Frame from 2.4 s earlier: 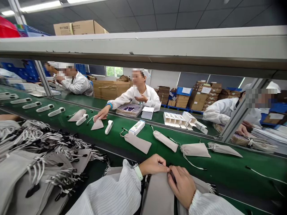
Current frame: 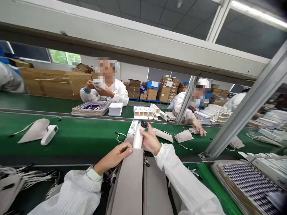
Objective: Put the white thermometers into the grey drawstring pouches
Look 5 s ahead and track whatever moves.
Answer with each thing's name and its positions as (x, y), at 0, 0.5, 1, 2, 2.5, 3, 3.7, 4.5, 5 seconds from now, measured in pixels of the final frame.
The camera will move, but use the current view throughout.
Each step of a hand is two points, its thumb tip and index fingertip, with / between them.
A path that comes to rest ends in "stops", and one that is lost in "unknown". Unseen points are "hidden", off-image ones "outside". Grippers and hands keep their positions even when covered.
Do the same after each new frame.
grey drawstring pouch: (130, 182) (127, 175) (129, 142) (140, 139) (140, 139) hidden hidden hidden hidden
white thermometer: (49, 134) (49, 134) (49, 134) (49, 134) (122, 123) (132, 132) hidden hidden hidden
grey drawstring pouch: hidden hidden (121, 192) (119, 184) (119, 181) (119, 170) (121, 170) (148, 139) (149, 137)
grey drawstring pouch: hidden hidden hidden hidden hidden hidden (117, 208) (128, 189) (126, 189)
left hand: (132, 149)/(131, 153) (128, 149)/(122, 155) (134, 144)/(134, 152) unknown
right hand: (140, 131)/(143, 124) (146, 132)/(146, 135) (122, 147)/(126, 143) (73, 146)/(77, 141) (126, 129)/(131, 118) (135, 134)/(137, 124) (152, 123)/(148, 130) (150, 139)/(154, 136) (133, 169)/(132, 163)

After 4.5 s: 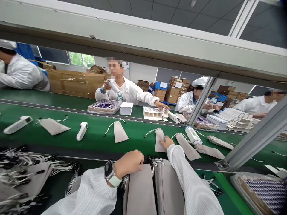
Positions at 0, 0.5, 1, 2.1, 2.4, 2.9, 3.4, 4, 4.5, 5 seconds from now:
grey drawstring pouch: (160, 141) (212, 146) stops
white thermometer: (82, 131) (82, 131) (82, 131) (110, 130) (133, 120) hidden hidden hidden hidden hidden
grey drawstring pouch: (141, 190) (140, 189) (141, 184) (131, 183) (134, 177) (139, 170) (142, 168) (155, 135) (209, 148) (209, 148)
grey drawstring pouch: hidden hidden hidden hidden hidden hidden (141, 205) (140, 193) (140, 196) (139, 195)
left hand: (140, 169)/(141, 167) (140, 175)/(138, 166) (143, 160)/(134, 159) (141, 160)/(138, 161) (139, 150)/(135, 151) (137, 137)/(135, 140) (140, 148)/(128, 158) (142, 166)/(141, 165) (133, 171)/(136, 171) (134, 177)/(133, 172)
right hand: (160, 141)/(164, 138) (146, 169)/(144, 163) unknown

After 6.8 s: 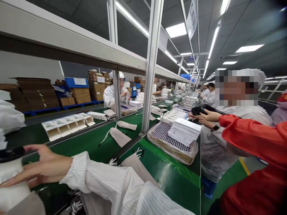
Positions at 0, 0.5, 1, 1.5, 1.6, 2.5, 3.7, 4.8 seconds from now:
grey drawstring pouch: hidden hidden outside (61, 167) (50, 179) (120, 135) stops

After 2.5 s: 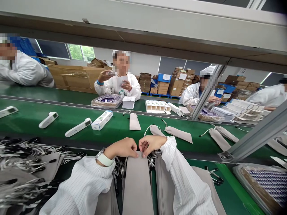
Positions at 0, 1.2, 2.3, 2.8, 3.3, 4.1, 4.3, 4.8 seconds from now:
white thermometer: (78, 128) (78, 128) (103, 128) (133, 118) hidden hidden hidden hidden
grey drawstring pouch: (138, 184) (134, 167) (92, 172) (121, 169) (137, 160) (145, 153) (143, 134) (148, 137)
grey drawstring pouch: hidden hidden hidden hidden (142, 190) (142, 190) (142, 190) (136, 184)
left hand: (139, 156)/(130, 154) (138, 131)/(130, 138) (107, 160)/(108, 162) (133, 139)/(130, 144) (136, 127)/(137, 131) (125, 119)/(121, 129) (135, 124)/(131, 132) (137, 165)/(136, 157)
right hand: (144, 159)/(142, 152) (144, 143)/(142, 138) (104, 132)/(108, 125) (138, 126)/(147, 110) (139, 123)/(138, 129) unknown

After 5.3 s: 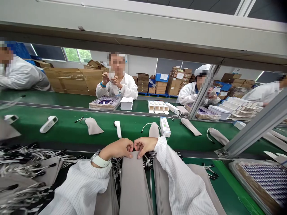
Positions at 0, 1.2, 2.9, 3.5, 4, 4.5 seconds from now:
white thermometer: (118, 128) (131, 125) hidden hidden hidden hidden
grey drawstring pouch: (135, 182) (119, 169) (159, 134) (162, 134) stops
white thermometer: (48, 124) (48, 124) (48, 124) (48, 124) (48, 124) (108, 126)
grey drawstring pouch: hidden (134, 195) (141, 187) (139, 186) (127, 181) (125, 179)
left hand: (135, 157)/(131, 154) (131, 138)/(128, 143) (138, 169)/(139, 163) (138, 156)/(134, 159) (142, 152)/(138, 154) (143, 157)/(141, 156)
right hand: (139, 161)/(137, 151) (132, 123)/(139, 113) (159, 128)/(162, 122) (143, 159)/(140, 156) (125, 125)/(126, 128) (110, 128)/(114, 121)

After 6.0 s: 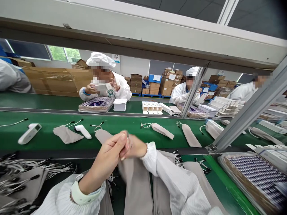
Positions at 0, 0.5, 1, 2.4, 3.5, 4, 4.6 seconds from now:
grey drawstring pouch: (128, 158) (148, 130) (187, 138) stops
white thermometer: (83, 131) (83, 131) (83, 131) (119, 123) hidden hidden hidden
grey drawstring pouch: (138, 194) (137, 185) (137, 188) (129, 180) (134, 171) (166, 123) (172, 134)
left hand: (126, 132)/(127, 146) (133, 157)/(133, 159) unknown

